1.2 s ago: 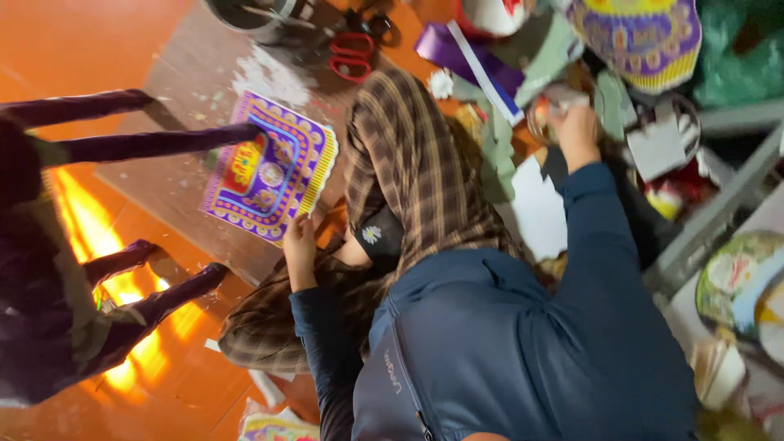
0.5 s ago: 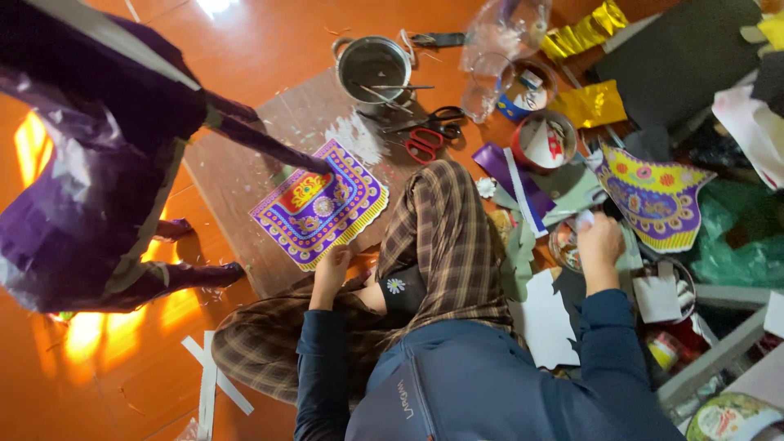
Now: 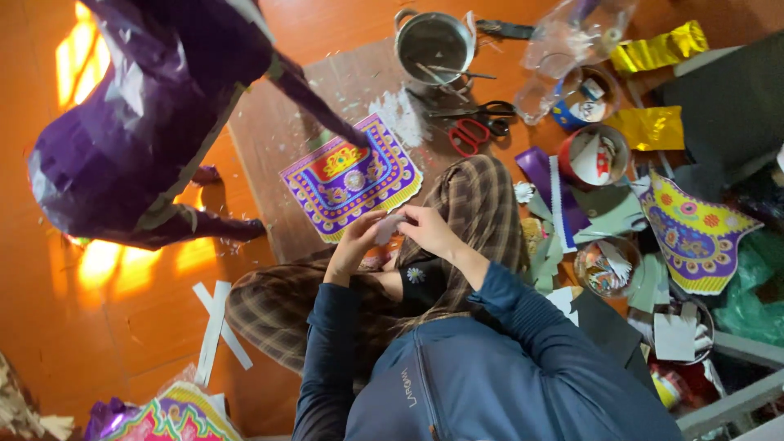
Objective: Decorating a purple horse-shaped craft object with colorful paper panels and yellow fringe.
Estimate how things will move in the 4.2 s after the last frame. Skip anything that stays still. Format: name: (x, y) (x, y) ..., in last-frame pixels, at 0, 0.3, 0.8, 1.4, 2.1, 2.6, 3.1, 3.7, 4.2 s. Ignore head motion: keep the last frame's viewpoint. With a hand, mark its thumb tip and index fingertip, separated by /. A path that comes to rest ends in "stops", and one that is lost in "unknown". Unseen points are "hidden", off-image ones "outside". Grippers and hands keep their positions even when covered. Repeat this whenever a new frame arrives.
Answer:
small white fringed paper cutout: (388, 227) (390, 220) (425, 38) (410, 72) (384, 139) (366, 189) (353, 179) (349, 184) (358, 206)
left hand: (379, 226)/(383, 217) (383, 224)/(378, 227) (383, 228)/(370, 208) (384, 225)/(372, 215) (395, 182)/(384, 157) (360, 191)/(367, 181) (348, 185)/(348, 188) (343, 187)/(351, 185) (348, 232)/(367, 235)
right hand: (400, 228)/(394, 222) (399, 215)/(396, 207) (437, 42)/(438, 42) (418, 70)/(419, 66) (410, 146)/(413, 145) (389, 183)/(349, 173) (406, 199)/(362, 191) (406, 209)/(361, 197) (373, 180)/(351, 191)

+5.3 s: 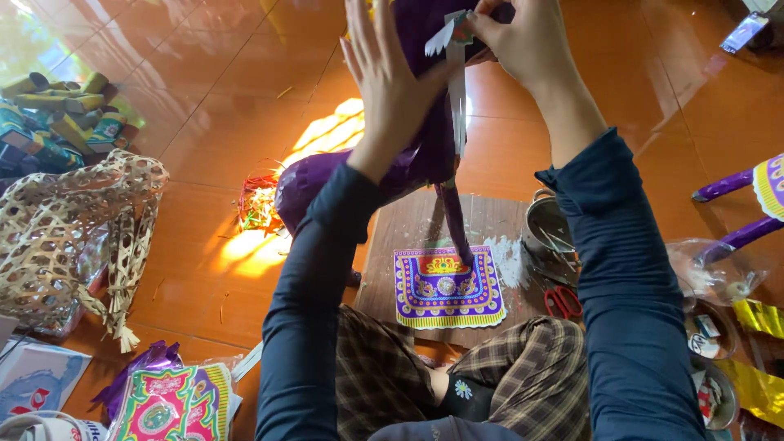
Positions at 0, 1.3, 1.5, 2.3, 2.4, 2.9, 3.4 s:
left hand: (459, 68)/outside (358, 117)/(343, 112) (313, 199)/(306, 191) (191, 427)/(187, 425) (196, 421)/(194, 421) (369, 338)/(372, 330) (376, 350)/(377, 338)

